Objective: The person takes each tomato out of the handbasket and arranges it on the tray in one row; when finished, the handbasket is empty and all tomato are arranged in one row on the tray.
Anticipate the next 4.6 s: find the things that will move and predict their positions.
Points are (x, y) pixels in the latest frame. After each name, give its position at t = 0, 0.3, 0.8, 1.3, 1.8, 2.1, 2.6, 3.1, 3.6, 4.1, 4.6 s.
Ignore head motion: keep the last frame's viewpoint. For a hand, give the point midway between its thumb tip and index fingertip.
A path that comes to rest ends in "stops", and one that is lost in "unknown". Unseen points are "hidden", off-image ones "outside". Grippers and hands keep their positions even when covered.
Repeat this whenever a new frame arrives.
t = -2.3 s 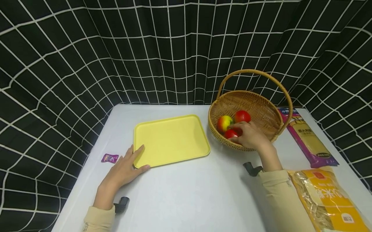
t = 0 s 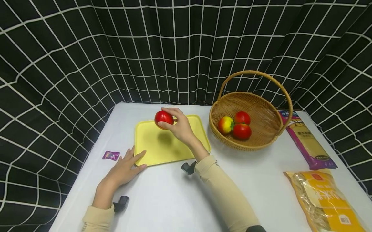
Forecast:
red tomato: (164, 119) (151, 128) (147, 135) (145, 137) stops
right hand: (164, 116) (150, 124) (145, 132) (144, 134) (154, 119) (174, 100) (212, 97) (234, 106) (240, 124) (240, 130) (241, 131)

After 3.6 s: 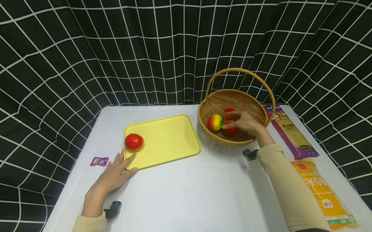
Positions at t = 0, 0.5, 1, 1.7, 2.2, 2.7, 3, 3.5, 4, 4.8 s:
red tomato: (230, 128) (230, 128) (229, 127) (232, 127) (225, 113) (203, 106) (187, 107) (165, 123) (155, 134) (154, 135)
right hand: (228, 120) (228, 126) (230, 127) (232, 123) (226, 108) (206, 100) (190, 101) (167, 117) (157, 128) (154, 129)

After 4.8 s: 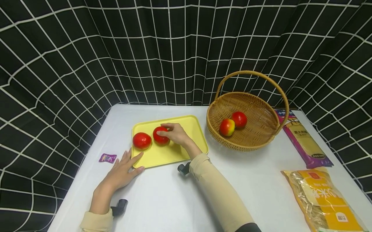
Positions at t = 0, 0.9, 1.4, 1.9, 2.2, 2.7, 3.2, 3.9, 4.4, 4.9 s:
right hand: (162, 129) (166, 127) (179, 112) (212, 102) (223, 101) (235, 99) (237, 107) (238, 113) stops

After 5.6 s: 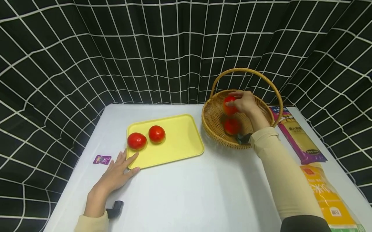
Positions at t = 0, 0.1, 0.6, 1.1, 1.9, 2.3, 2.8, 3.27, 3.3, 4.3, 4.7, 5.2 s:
red tomato: (231, 105) (229, 104) (218, 101) (195, 105) (176, 125) (175, 128) (174, 131) stops
right hand: (232, 99) (230, 97) (219, 95) (195, 100) (176, 120) (175, 123) (174, 126) (173, 125) (173, 125) (178, 115) (189, 103) (209, 100)

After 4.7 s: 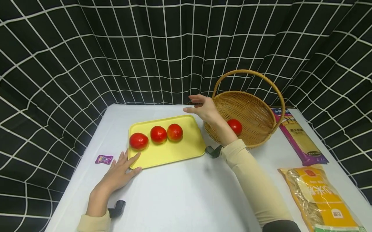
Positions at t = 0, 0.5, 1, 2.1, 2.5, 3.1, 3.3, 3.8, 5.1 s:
red and yellow tomato: (234, 128) (234, 128) (234, 128) (233, 127) (234, 127) (233, 123) (232, 119) (227, 111) (185, 114)
right hand: (191, 103) (211, 101) (229, 112) (235, 122) (236, 123) (235, 118) (234, 115) (228, 106) (186, 109)

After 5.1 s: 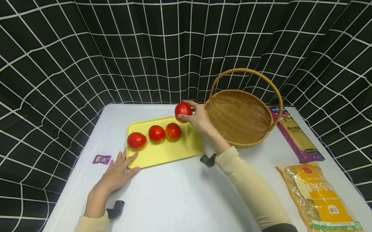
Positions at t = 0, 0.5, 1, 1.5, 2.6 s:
red and yellow tomato: (184, 113) (184, 117) (186, 122) (187, 126) (187, 127)
right hand: (185, 108) (186, 113) (188, 118) (189, 122) (188, 123)

